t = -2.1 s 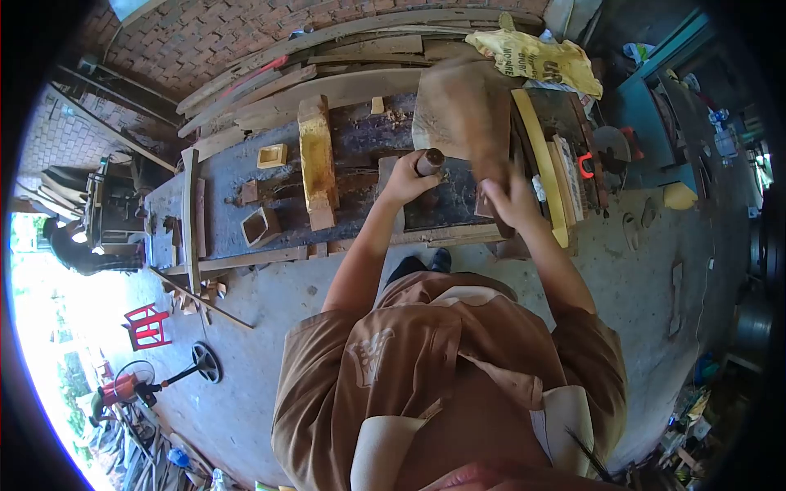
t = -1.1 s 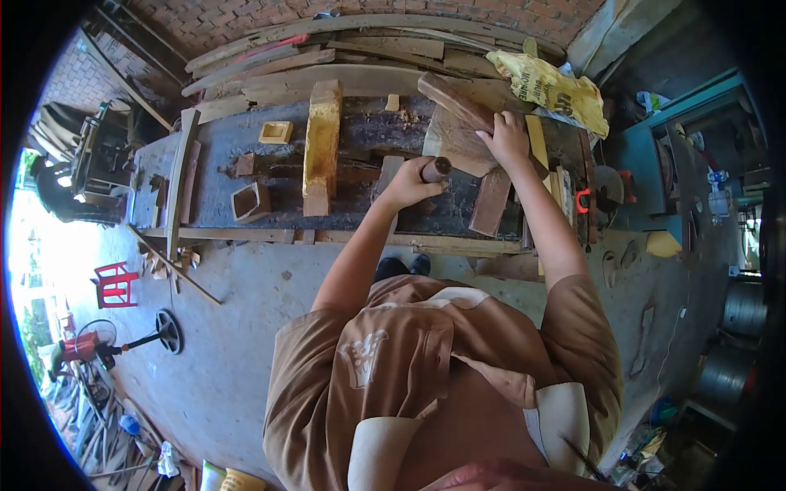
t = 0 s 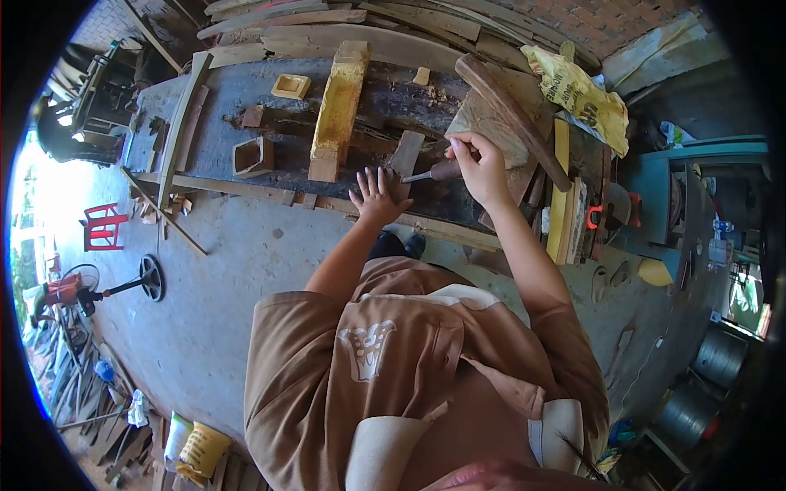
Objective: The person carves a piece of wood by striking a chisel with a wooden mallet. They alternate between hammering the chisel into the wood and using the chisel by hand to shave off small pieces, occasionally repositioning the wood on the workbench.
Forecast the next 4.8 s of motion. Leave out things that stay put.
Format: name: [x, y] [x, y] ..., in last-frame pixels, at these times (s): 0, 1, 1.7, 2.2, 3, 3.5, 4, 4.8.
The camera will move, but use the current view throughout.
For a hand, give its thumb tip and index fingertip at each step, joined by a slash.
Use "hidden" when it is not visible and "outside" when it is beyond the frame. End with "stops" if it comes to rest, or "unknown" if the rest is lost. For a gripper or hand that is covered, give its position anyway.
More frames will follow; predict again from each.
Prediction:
wooden-handled chisel: [440, 172] [458, 197] [458, 208] [433, 183] [443, 184] [451, 201] [467, 173] [433, 184]
right hand: [454, 142]/[448, 139] [494, 200]/[495, 198] [499, 203]/[492, 212] [445, 187]/[452, 184] [467, 192]/[471, 188] [476, 216]/[482, 212] [495, 202]/[495, 194] [452, 191]/[461, 170]

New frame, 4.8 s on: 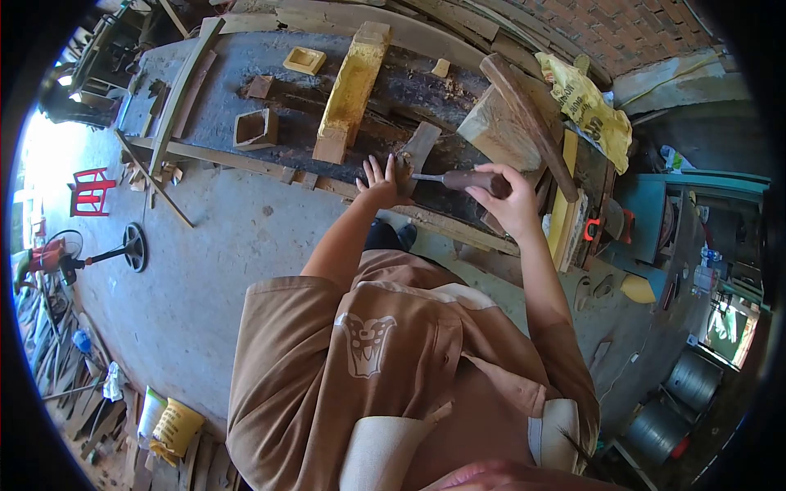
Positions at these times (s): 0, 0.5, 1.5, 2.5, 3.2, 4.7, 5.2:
long wooden mallet club: [533, 122] [533, 122] [533, 122] [533, 122] [529, 121] [506, 122] [512, 117]
wooden-handled chisel: [452, 179] [449, 174] [417, 144] [416, 144] [436, 137] [446, 144] [448, 147]
small grey-brown wood workpiece: [414, 157] [411, 166] [406, 182] [424, 193] stops
right hand: [471, 189]/[482, 169] [458, 177]/[466, 160] [402, 151]/[420, 140] [403, 156]/[424, 145] [534, 135]/[553, 127] [516, 227]/[531, 198] [514, 228]/[532, 198]

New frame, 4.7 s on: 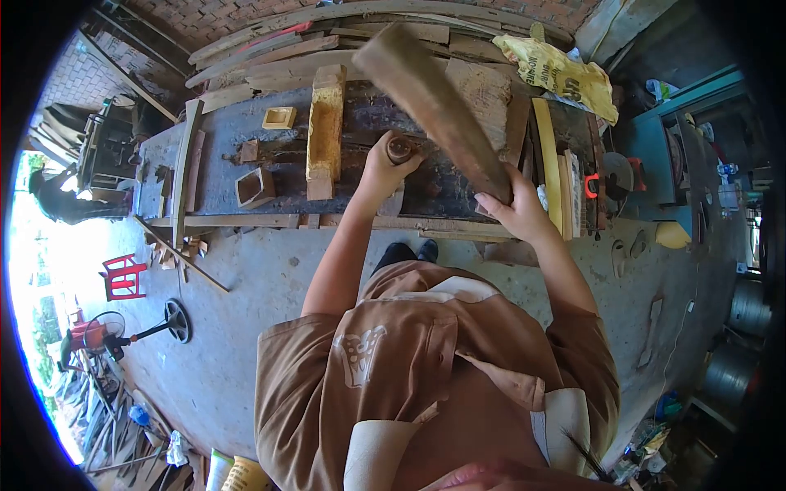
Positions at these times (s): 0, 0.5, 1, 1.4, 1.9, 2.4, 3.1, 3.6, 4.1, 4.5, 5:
long wooden mallet club: [440, 110] [439, 103] [426, 125] [435, 139] [443, 144] [450, 140] [440, 147] [476, 114] stops
wooden-handled chisel: [398, 150] [401, 152] [398, 151] [399, 151] [393, 150] [396, 152] [407, 154] [404, 151] [412, 155] [411, 170] [421, 175]
small grey-brown wood workpiece: [394, 196] [394, 196] [394, 196] [394, 196] [394, 196] [394, 196] [394, 196] [394, 196] [394, 196] [391, 173] [390, 174]
left hand: [421, 158]/[412, 148] [423, 159]/[417, 147] [420, 161]/[414, 143] [419, 160]/[414, 144] [413, 160]/[405, 149] [417, 159]/[409, 149] [427, 164]/[420, 146] [426, 160]/[416, 152] [431, 181]/[423, 154] [405, 216]/[375, 172] [405, 217]/[375, 173]
right hand: [476, 199]/[486, 168] [471, 199]/[482, 166] [465, 200]/[474, 174] [479, 209]/[489, 184] [490, 206]/[496, 186] [488, 211]/[494, 188] [477, 220]/[485, 200] [494, 150]/[511, 142] [396, 158]/[398, 130] [408, 158]/[405, 146] [438, 164]/[433, 149]

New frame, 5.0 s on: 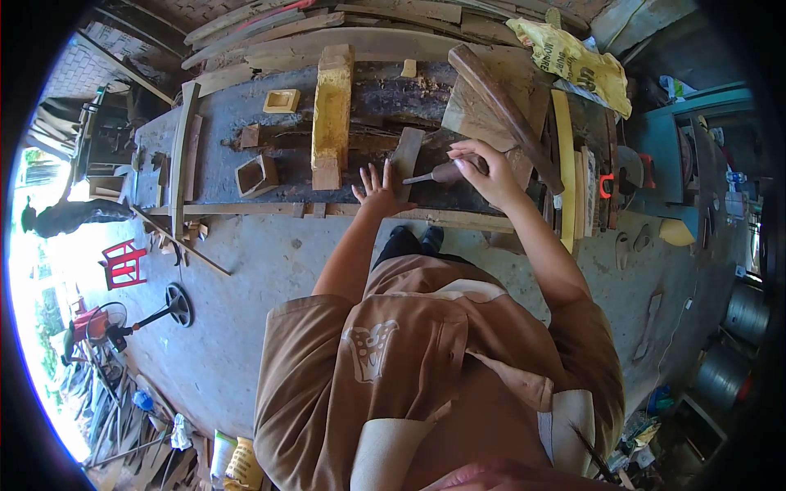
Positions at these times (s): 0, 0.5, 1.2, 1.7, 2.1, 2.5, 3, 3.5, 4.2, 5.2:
wooden-handled chisel: [441, 174] [456, 181] [452, 177] [446, 172] [440, 167] [444, 163] [453, 162] [449, 161] [444, 163] [464, 148]
left hand: [416, 210]/[385, 162] [416, 206]/[382, 163] [423, 199]/[383, 183] [429, 195]/[396, 191] [429, 195]/[395, 190] [429, 196]/[394, 188] [430, 197]/[391, 186] [431, 198]/[390, 185] [464, 171]/[450, 144] [476, 162]/[463, 141]
right hand: [459, 164]/[455, 147] [490, 176]/[490, 173] [474, 172]/[478, 162] [460, 165]/[464, 155] [449, 156]/[455, 147] [458, 149]/[462, 141] [476, 148]/[480, 140] [468, 145]/[472, 137] [437, 166]/[433, 126] [518, 141]/[538, 136]

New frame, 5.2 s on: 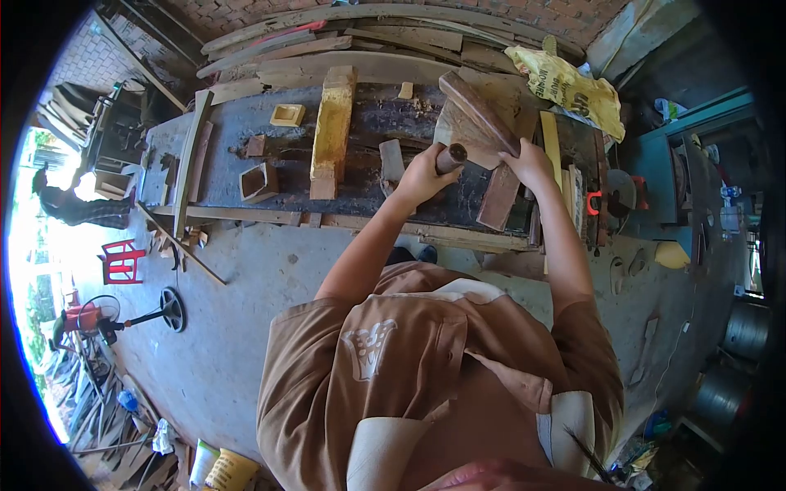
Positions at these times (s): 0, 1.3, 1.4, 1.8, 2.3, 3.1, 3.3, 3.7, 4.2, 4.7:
long wooden mallet club: [489, 123] [522, 121] [467, 142] [534, 124] [492, 126] [540, 108] [475, 142] [478, 129] [497, 110] [492, 119]
wooden-handled chisel: [448, 160] [440, 149] [438, 152] [435, 149] [435, 148] [434, 146] [435, 149] [433, 146] [429, 144] [427, 144]
left hand: [459, 172]/[448, 153] [454, 163]/[444, 146] [455, 160]/[444, 144] [450, 163]/[443, 146] [451, 161]/[443, 145] [450, 161]/[439, 144] [450, 160]/[439, 144] [448, 158]/[437, 141] [444, 157]/[432, 141] [443, 158]/[431, 142]
right hand: [501, 155]/[521, 151] [505, 188]/[523, 169] [490, 204]/[506, 186] [508, 192]/[525, 173] [510, 196]/[518, 180] [515, 187]/[525, 176] [504, 197]/[517, 184] [496, 197]/[507, 181] [505, 140]/[524, 140] [452, 131]/[461, 102]

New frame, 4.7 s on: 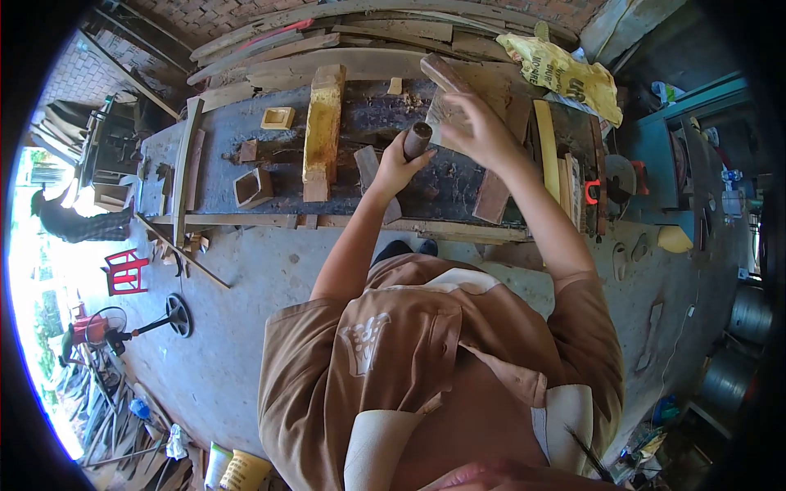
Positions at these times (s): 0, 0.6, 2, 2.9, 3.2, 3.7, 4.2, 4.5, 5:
wooden-handled chisel: [415, 142] [416, 162] [441, 185] [420, 180] [403, 171] [405, 178] [404, 177] [399, 181] [403, 184]
left hand: [432, 155]/[420, 140] [401, 221]/[371, 172] [398, 223]/[371, 172] [387, 213]/[354, 187] [394, 219]/[359, 187] stops
right hand: [438, 129]/[447, 97] [426, 133]/[431, 132] [485, 173]/[484, 166] [453, 171]/[454, 160] [422, 156]/[429, 147] [426, 155]/[433, 150] [427, 152]/[435, 150] [420, 159]/[430, 154] [425, 165]/[435, 159]

